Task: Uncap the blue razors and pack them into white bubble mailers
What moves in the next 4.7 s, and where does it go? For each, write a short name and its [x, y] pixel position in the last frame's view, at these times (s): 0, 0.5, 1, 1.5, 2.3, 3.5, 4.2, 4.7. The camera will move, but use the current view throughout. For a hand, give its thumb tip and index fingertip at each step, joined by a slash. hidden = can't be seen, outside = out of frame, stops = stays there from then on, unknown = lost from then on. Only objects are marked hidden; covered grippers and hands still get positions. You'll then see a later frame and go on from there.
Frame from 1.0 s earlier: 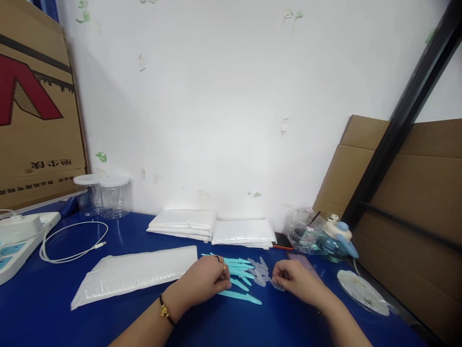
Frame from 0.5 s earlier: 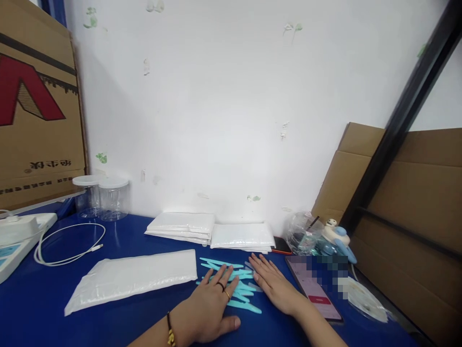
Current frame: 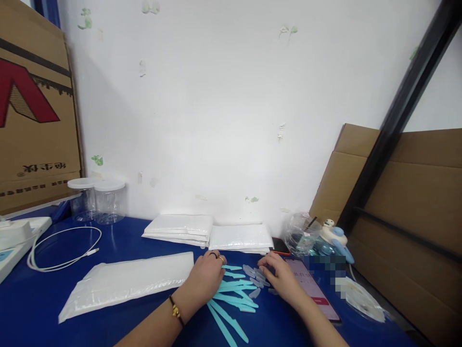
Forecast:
left hand: [223, 268]/[227, 266] [214, 274]/[216, 274] [217, 264]/[217, 270] [219, 264]/[219, 270] [216, 268]/[217, 270] [219, 264]/[217, 270] [226, 284]/[223, 282] [218, 275]/[217, 276]
right hand: [261, 266]/[258, 268] [253, 272]/[252, 273] [250, 270]/[247, 272] [246, 270]/[243, 272] [250, 266]/[247, 270] [250, 270]/[246, 274] [259, 271]/[257, 274] [258, 277]/[257, 277]

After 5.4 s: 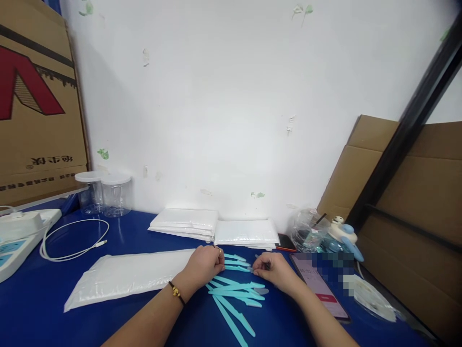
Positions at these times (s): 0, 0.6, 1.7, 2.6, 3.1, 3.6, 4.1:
left hand: [222, 268]/[221, 268] [233, 289]/[231, 283] [221, 266]/[220, 268] [222, 266]/[223, 270] [229, 289]/[226, 282] [224, 277]/[224, 280] [225, 271]/[222, 274]
right hand: [255, 272]/[254, 273] [271, 257]/[269, 259] [257, 271]/[254, 275] [258, 274]/[256, 278] [265, 294]/[264, 289] [266, 287]/[267, 286] [266, 283]/[268, 283]

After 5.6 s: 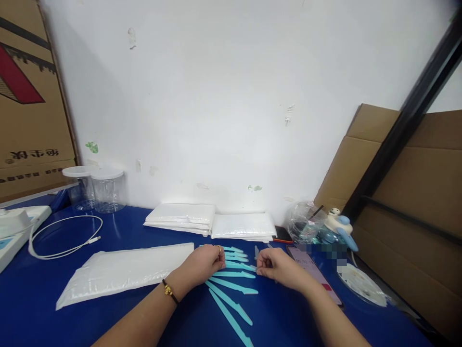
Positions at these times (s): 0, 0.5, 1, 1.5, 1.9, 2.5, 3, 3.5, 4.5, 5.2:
left hand: [224, 265]/[222, 268] [226, 271]/[225, 266] [224, 275]/[222, 275] [226, 275]/[224, 274] [229, 277]/[228, 269] [222, 277]/[220, 284] [224, 277]/[224, 283] [229, 291]/[231, 286] [224, 284]/[223, 283] [229, 287]/[228, 283]
right hand: [259, 273]/[261, 273] [279, 272]/[273, 269] [263, 282]/[264, 279] [257, 283]/[259, 280] [267, 259]/[264, 260] [272, 283]/[270, 278] [258, 288]/[258, 286] [261, 248]/[260, 251] [262, 289]/[257, 283] [252, 287]/[252, 280]

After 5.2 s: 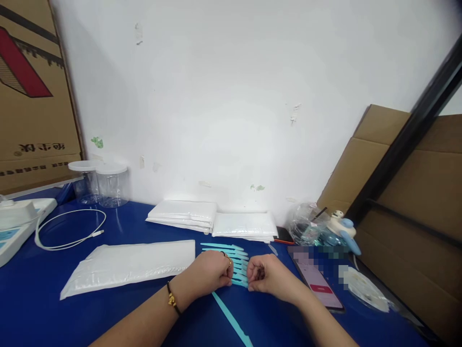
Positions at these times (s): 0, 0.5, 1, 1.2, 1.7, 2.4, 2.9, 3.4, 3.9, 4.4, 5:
bunch of blue razors: [237, 267] [236, 267] [236, 267] [236, 267] [236, 267] [236, 267] [234, 269] [230, 273] [229, 271] [270, 246] [251, 250]
white bubble mailer: [129, 265] [129, 265] [129, 265] [129, 265] [129, 265] [129, 265] [129, 265] [129, 265] [136, 266] [172, 236] [174, 233]
left hand: [229, 284]/[229, 281] [225, 320]/[228, 308] [222, 305]/[224, 303] [219, 300]/[224, 301] [221, 272]/[223, 273] [227, 271]/[227, 271] [226, 293]/[229, 244] [227, 279]/[230, 268] [149, 288]/[168, 241] [179, 241]/[184, 221] [148, 209]/[168, 210]
right hand: [253, 286]/[252, 279] [276, 253]/[270, 253] [276, 249]/[273, 249] [279, 258]/[273, 257] [271, 252]/[273, 255] [260, 264]/[262, 267] [247, 291]/[243, 248] [238, 281]/[229, 267] [249, 283]/[238, 274] [258, 243]/[254, 246] [245, 259]/[242, 261]

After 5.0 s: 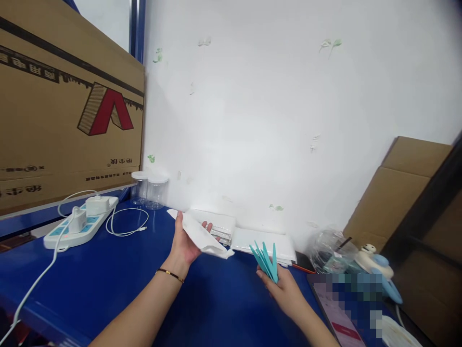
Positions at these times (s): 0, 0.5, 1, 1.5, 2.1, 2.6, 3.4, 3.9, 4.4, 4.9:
bunch of blue razors: [266, 263] [238, 263] [219, 244] hidden hidden hidden hidden hidden hidden hidden
white bubble mailer: [202, 236] [206, 242] [196, 237] [195, 238] [194, 236] [208, 242] [263, 237] stops
white bubble mailer: [215, 221] [215, 221] [215, 221] [215, 221] [215, 221] [215, 221] [215, 221] [203, 221] [209, 245] [222, 257]
left hand: [185, 213]/[198, 216] [198, 225]/[201, 224] [190, 228]/[195, 222] [191, 230]/[199, 221] [188, 225]/[197, 214] [202, 229]/[215, 221] [190, 223]/[194, 221] [199, 230]/[201, 232] [194, 222]/[200, 221] [214, 219]/[215, 215]
right hand: [260, 271]/[258, 274] [253, 271]/[247, 269] [246, 247]/[239, 246] unknown

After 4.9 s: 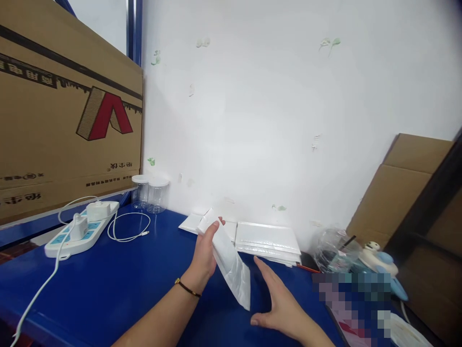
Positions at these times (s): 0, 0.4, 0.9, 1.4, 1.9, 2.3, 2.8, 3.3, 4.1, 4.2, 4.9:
white bubble mailer: [228, 260] [230, 252] [205, 221] [156, 236] [156, 248] stops
bunch of blue razors: hidden [255, 294] [236, 279] [234, 280] [241, 284] [247, 292] [242, 299] [243, 307] stops
left hand: [218, 222]/[219, 218] [221, 210]/[225, 209] [213, 187]/[213, 183] [200, 257]/[205, 225] [239, 278]/[241, 268] [246, 271]/[247, 261] [228, 276]/[230, 276] [236, 274]/[233, 275] [233, 261]/[237, 254] [234, 261]/[237, 256] [236, 271]/[234, 279]
right hand: [254, 323]/[256, 260] [242, 312]/[247, 263] [244, 294]/[242, 274] [253, 293]/[245, 274] [259, 303]/[248, 278] [258, 309]/[250, 280] [252, 293]/[245, 270] [249, 278]/[248, 279] [267, 275]/[264, 274] [263, 279]/[259, 277] [279, 275]/[275, 277]

